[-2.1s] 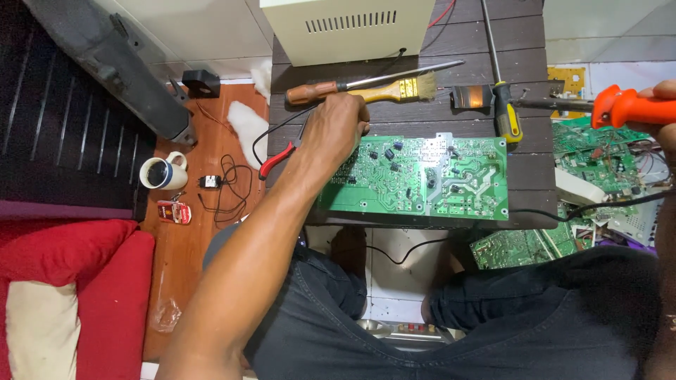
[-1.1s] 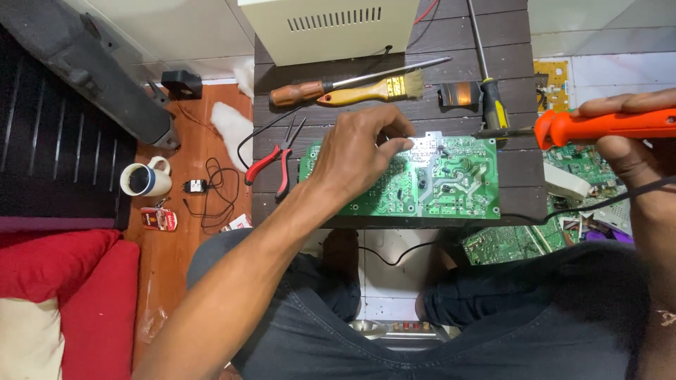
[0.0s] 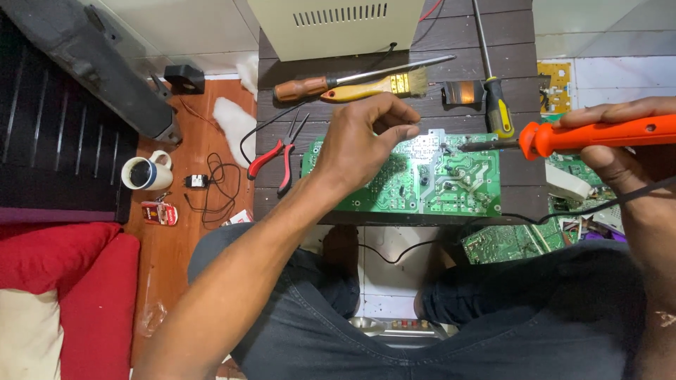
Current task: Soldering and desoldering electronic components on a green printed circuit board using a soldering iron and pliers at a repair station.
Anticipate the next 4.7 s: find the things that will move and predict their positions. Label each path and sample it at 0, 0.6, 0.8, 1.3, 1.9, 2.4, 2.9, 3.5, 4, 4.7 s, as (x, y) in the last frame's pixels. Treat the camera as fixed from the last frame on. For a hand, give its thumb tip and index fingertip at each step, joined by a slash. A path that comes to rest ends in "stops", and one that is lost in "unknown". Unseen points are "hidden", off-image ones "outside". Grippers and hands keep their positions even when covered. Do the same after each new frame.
orange soldering iron: (562, 139) (521, 186) (509, 188) (523, 153) (520, 154) (526, 145) (528, 144) (573, 134) (561, 154) (555, 159)
left hand: (418, 130)/(415, 125) (406, 147)/(409, 138) (401, 141)/(400, 131) (389, 139)/(385, 124) (389, 156)/(380, 151) (379, 149)/(385, 149) (363, 133)/(361, 132) (367, 143)/(362, 144) (375, 149)/(375, 148) (380, 153)/(381, 149)
right hand: (588, 141)/(598, 115) (539, 195)/(540, 170) (551, 212)/(524, 179) (532, 161)/(544, 131) (529, 161)/(549, 134) (533, 149)/(545, 129) (537, 142)/(548, 126) (582, 138)/(598, 117) (575, 160)/(581, 137) (563, 158)/(567, 144)

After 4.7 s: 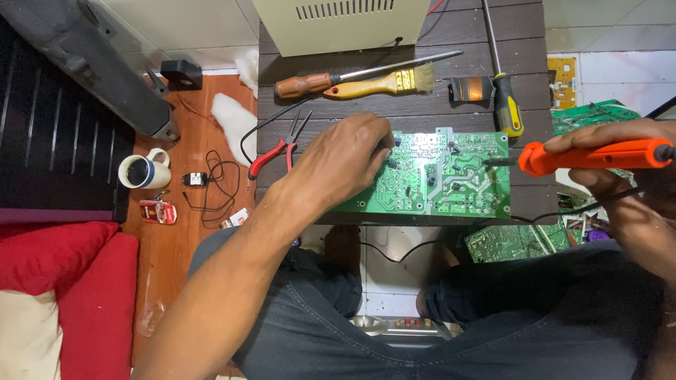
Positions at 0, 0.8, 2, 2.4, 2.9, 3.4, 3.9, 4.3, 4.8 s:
orange soldering iron: (565, 157) (583, 131) (589, 113) (587, 102) (569, 94) (544, 94) (528, 101) (524, 123) (519, 154)
left hand: (383, 151)/(384, 147) (384, 152)/(386, 150) (386, 154)/(388, 152) (390, 155)/(390, 156) (445, 167)/(440, 167) (462, 174)/(461, 166) (461, 175)/(464, 167) (459, 176)/(460, 170) (456, 171)/(457, 164)
right hand: (574, 156)/(578, 142) (604, 120)/(624, 92) (615, 97)/(630, 78) (609, 83)/(625, 63) (580, 80)/(608, 52) (555, 84)/(554, 53) (537, 98)/(514, 68) (530, 124)/(502, 102) (534, 159)/(502, 155)

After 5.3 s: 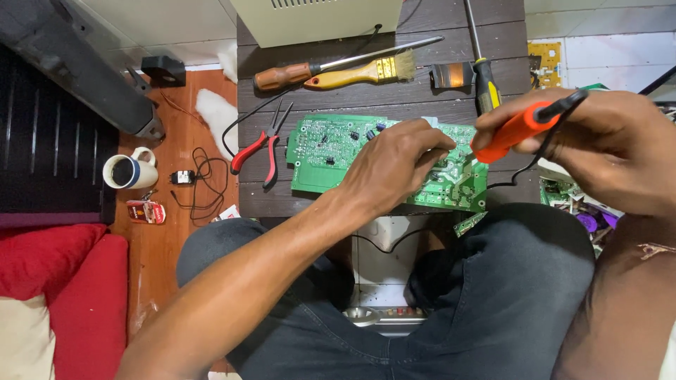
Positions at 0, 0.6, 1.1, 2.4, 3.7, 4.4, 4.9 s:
orange soldering iron: (506, 136) (534, 120) (532, 118) (545, 120) (549, 124) (548, 124) (554, 118)
left hand: (443, 156)/(450, 145) (449, 161)/(453, 151) (449, 161)/(453, 145) (454, 160)/(464, 129) stops
right hand: (515, 142)/(488, 126) (547, 121)/(521, 95) (545, 119)/(522, 95) (560, 122)/(537, 98) (566, 124)/(545, 103) (561, 123)/(544, 104) (563, 120)/(552, 91)

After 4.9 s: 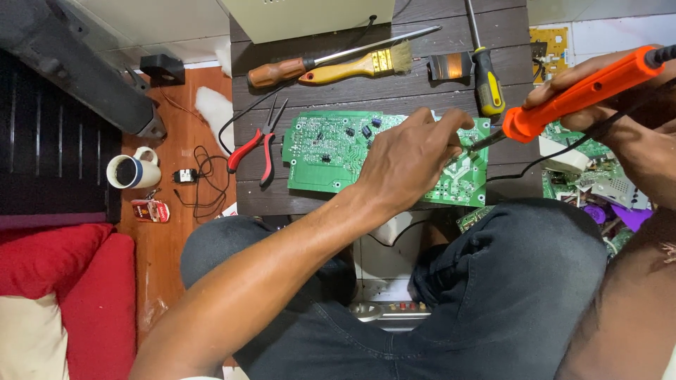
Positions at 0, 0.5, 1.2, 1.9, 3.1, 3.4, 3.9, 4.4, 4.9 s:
orange soldering iron: (553, 108) (551, 108) (548, 105) (548, 104) (552, 96) (551, 95) (550, 96) (552, 96) (559, 93)
left hand: (454, 147)/(465, 122) (444, 141)/(467, 122) (435, 142)/(468, 131) (449, 144)/(468, 123) stops
right hand: (563, 109)/(551, 79) (561, 101)/(559, 76) (560, 101)/(558, 74) (557, 102)/(555, 75) (560, 89)/(570, 64) (560, 87)/(570, 60) (562, 88)/(571, 63) (562, 88)/(566, 62) (566, 89)/(581, 56)

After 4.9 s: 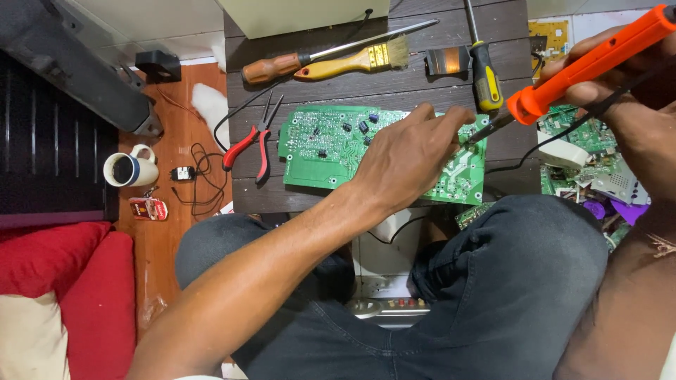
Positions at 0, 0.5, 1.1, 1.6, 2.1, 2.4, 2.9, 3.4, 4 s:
right hand: (564, 81)/(579, 48) (560, 83)/(574, 52) (563, 89)/(581, 44) (557, 85)/(579, 47) (566, 81)/(577, 49) (558, 84)/(586, 46) (562, 85)/(575, 46) (561, 82)/(563, 62) (556, 88)/(569, 63)

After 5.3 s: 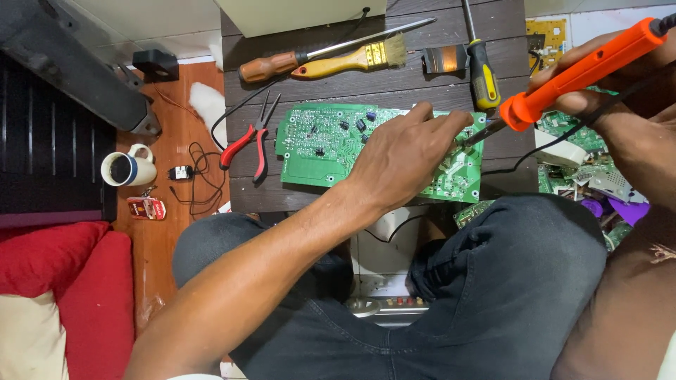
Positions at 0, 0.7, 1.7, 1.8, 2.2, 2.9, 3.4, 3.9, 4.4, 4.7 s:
orange soldering iron: (548, 93) (542, 97) (538, 96) (538, 96) (541, 96) (543, 97) (541, 99) (541, 99) (537, 100) (536, 100)
right hand: (553, 86)/(566, 67) (552, 92)/(557, 69) (546, 96)/(558, 64) (547, 93)/(559, 66) (548, 93)/(566, 66) (550, 93)/(561, 66) (549, 98)/(555, 74) stops

